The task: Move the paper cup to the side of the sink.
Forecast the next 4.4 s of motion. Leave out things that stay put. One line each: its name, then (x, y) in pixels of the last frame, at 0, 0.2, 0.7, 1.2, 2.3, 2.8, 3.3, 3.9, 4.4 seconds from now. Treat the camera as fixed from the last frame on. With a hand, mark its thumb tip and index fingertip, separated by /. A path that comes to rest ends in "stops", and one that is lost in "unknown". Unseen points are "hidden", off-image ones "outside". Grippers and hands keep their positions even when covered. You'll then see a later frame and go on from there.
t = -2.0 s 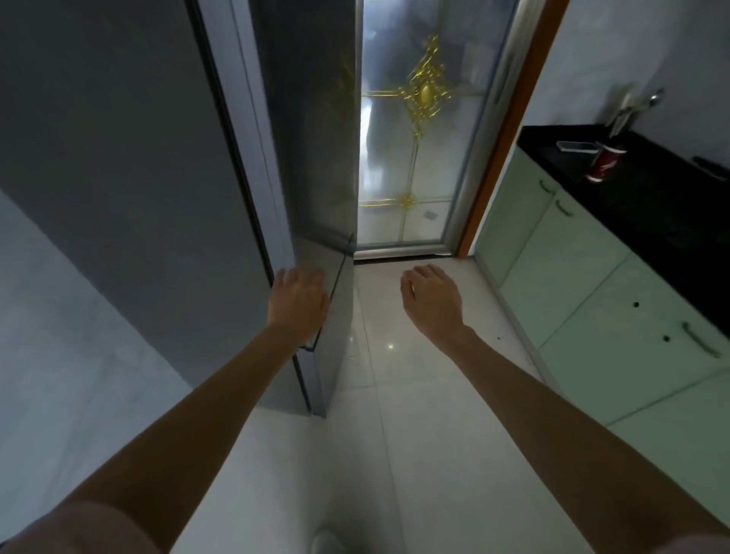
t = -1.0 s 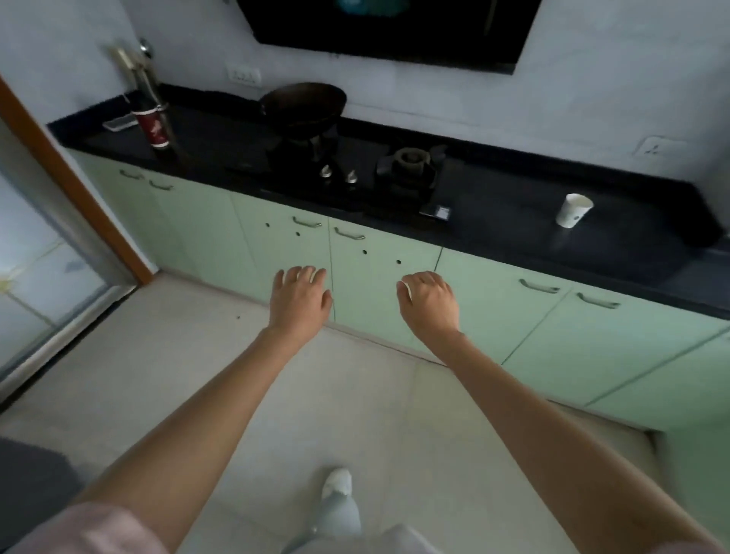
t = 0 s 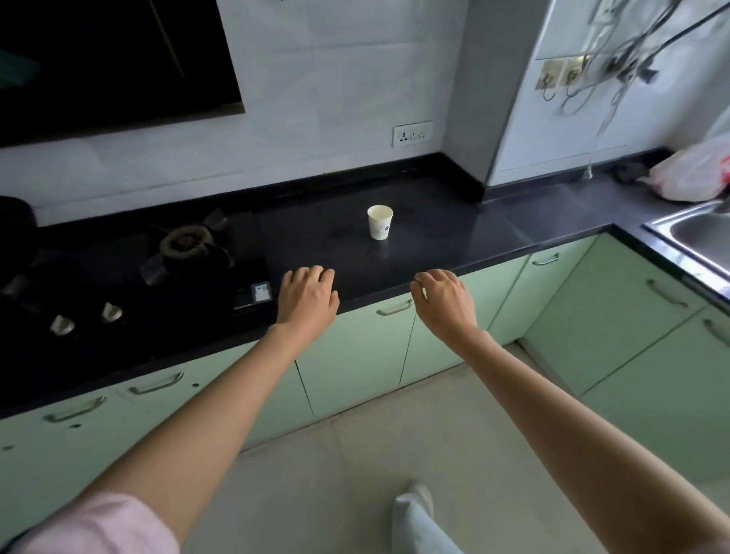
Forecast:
white paper cup: (380, 222) (380, 222) (380, 222) (380, 222) (386, 205) (446, 192) (556, 197) (665, 195) (675, 179)
left hand: (331, 292)/(326, 275) (353, 259)/(347, 243) (360, 238)/(352, 226) (350, 223)/(344, 211) (364, 220)/(356, 214) (422, 204)/(428, 210) (528, 204)/(538, 210) (630, 203)/(640, 210) (644, 187)/(646, 197)
right hand: (419, 281)/(420, 287) (434, 246)/(435, 258) (422, 223)/(424, 227) (392, 214)/(401, 197) (381, 213)/(390, 199) (438, 201)/(452, 188) (542, 206)/(560, 196) (647, 208)/(666, 195) (659, 188)/(676, 181)

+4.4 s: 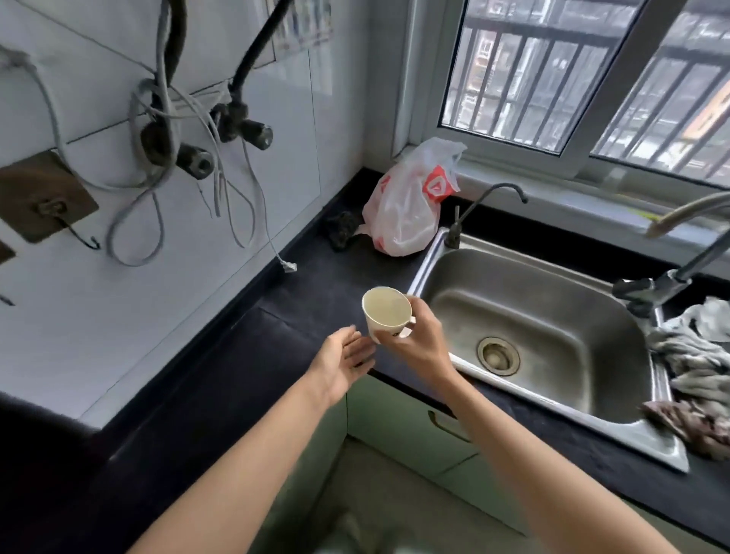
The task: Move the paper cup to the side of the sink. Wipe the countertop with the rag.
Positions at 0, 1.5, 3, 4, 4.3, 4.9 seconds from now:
white paper cup: (387, 314) (379, 279) stops
left hand: (356, 328)/(367, 335) (361, 299)/(358, 295) outside outside outside (710, 413)/(682, 389)
right hand: (374, 333)/(390, 304) (375, 299)/(390, 271) outside outside outside outside/(722, 338)

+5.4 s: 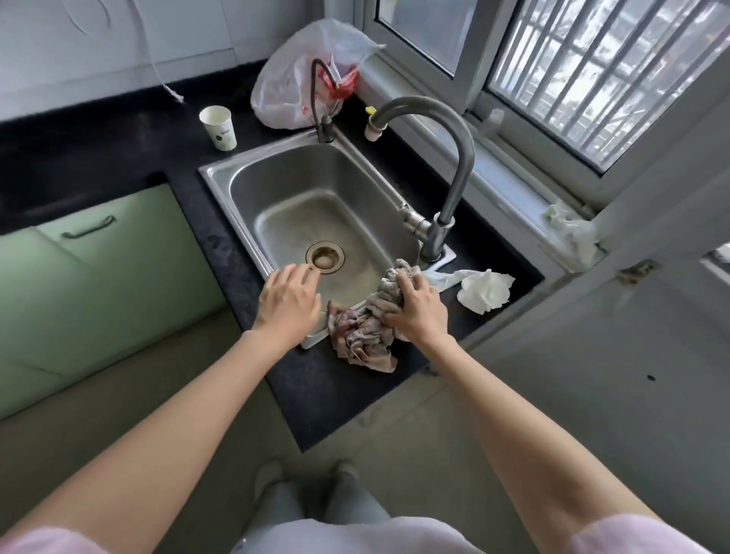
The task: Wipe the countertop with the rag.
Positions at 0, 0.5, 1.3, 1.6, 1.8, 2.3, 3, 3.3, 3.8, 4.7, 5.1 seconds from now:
crumpled light grey rag: (394, 297) (403, 294) (261, 255) (108, 323) outside outside outside outside outside outside outside
left hand: (315, 294)/(313, 274) (280, 309)/(278, 290) (109, 339)/(107, 318) outside outside outside outside outside outside outside outside
right hand: (385, 318)/(397, 280) (408, 304)/(405, 285) (257, 278)/(246, 249) (76, 338)/(63, 309) outside outside outside outside outside outside outside

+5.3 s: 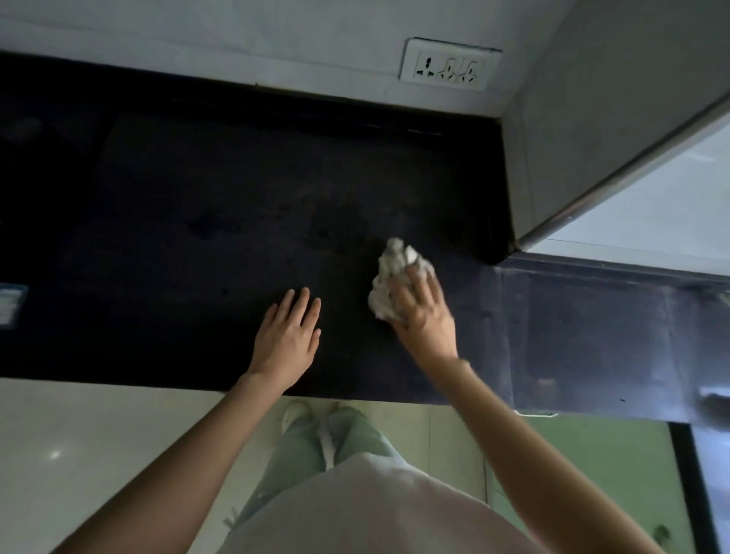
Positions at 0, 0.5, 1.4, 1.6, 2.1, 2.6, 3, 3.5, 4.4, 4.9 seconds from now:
crumpled light grey rag: (397, 279) (435, 206) (324, 256) (346, 199) (315, 238) (290, 242) (287, 152) (385, 180) (291, 232) (383, 213)
left hand: (313, 333)/(311, 303) (313, 332)/(310, 303) (315, 330)/(312, 306) (316, 329)/(312, 306) (316, 329)/(312, 305) (314, 328)/(312, 304) (314, 329)/(312, 303) (314, 329)/(312, 304) (314, 329)/(309, 309) (285, 328)/(278, 297)
right hand: (391, 307)/(393, 273) (426, 232)/(434, 194) (332, 285)/(317, 250) (342, 224)/(341, 188) (325, 265)/(306, 230) (303, 267)/(281, 237) (286, 176)/(275, 140) (375, 201)/(381, 165) (300, 261)/(278, 222) (382, 243)/(380, 207)

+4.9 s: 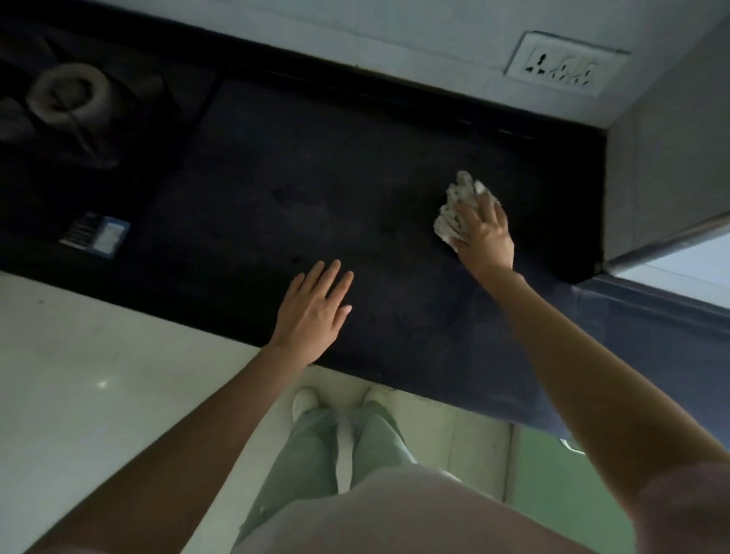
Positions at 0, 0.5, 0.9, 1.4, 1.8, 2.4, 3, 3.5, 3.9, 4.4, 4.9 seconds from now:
crumpled light grey rag: (461, 210) (282, 274) (353, 294) (378, 256) (227, 224) (172, 221) (149, 245) (368, 188) (195, 192) (234, 167) (392, 142)
left hand: (346, 306)/(344, 275) (228, 324)/(230, 294) (230, 322)/(233, 293) (231, 320)/(235, 290) (229, 324)/(233, 295) (229, 319)/(233, 295) (224, 321)/(229, 305) (226, 320)/(233, 296) stops
right hand: (453, 240)/(458, 204) (293, 307)/(271, 271) (350, 334)/(346, 295) (360, 281)/(372, 251) (247, 251)/(223, 218) (195, 246)/(161, 219) (178, 264)/(140, 247) (362, 217)/(363, 179) (213, 213)/(187, 186) (252, 199)/(222, 162) (379, 166)/(390, 136)

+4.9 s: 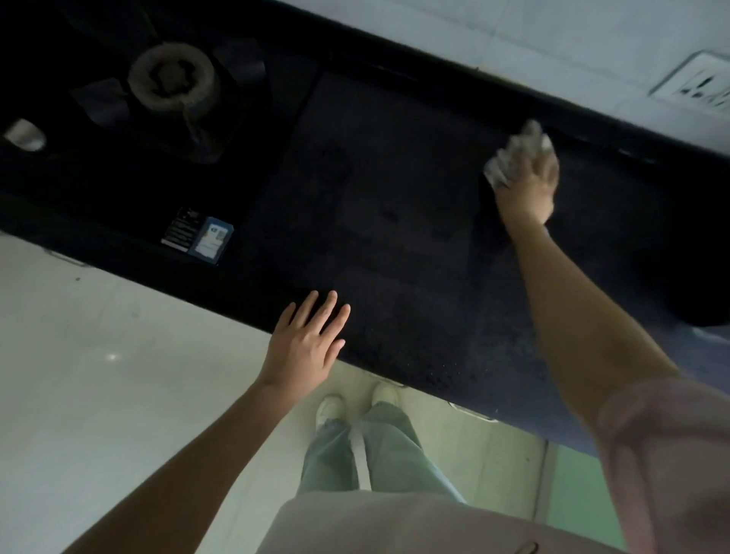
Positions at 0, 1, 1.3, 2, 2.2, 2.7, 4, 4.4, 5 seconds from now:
crumpled light grey rag: (517, 158) (476, 222) (322, 234) (386, 325) (548, 389) (460, 291) (305, 156) (482, 143) (530, 290)
right hand: (498, 182)/(514, 150) (462, 252)/(469, 211) (337, 264)/(315, 226) (391, 366)/(380, 332) (515, 428)/(526, 387) (459, 335)/(453, 296) (316, 188)/(290, 150) (470, 175)/(476, 137) (518, 330)/(522, 289)

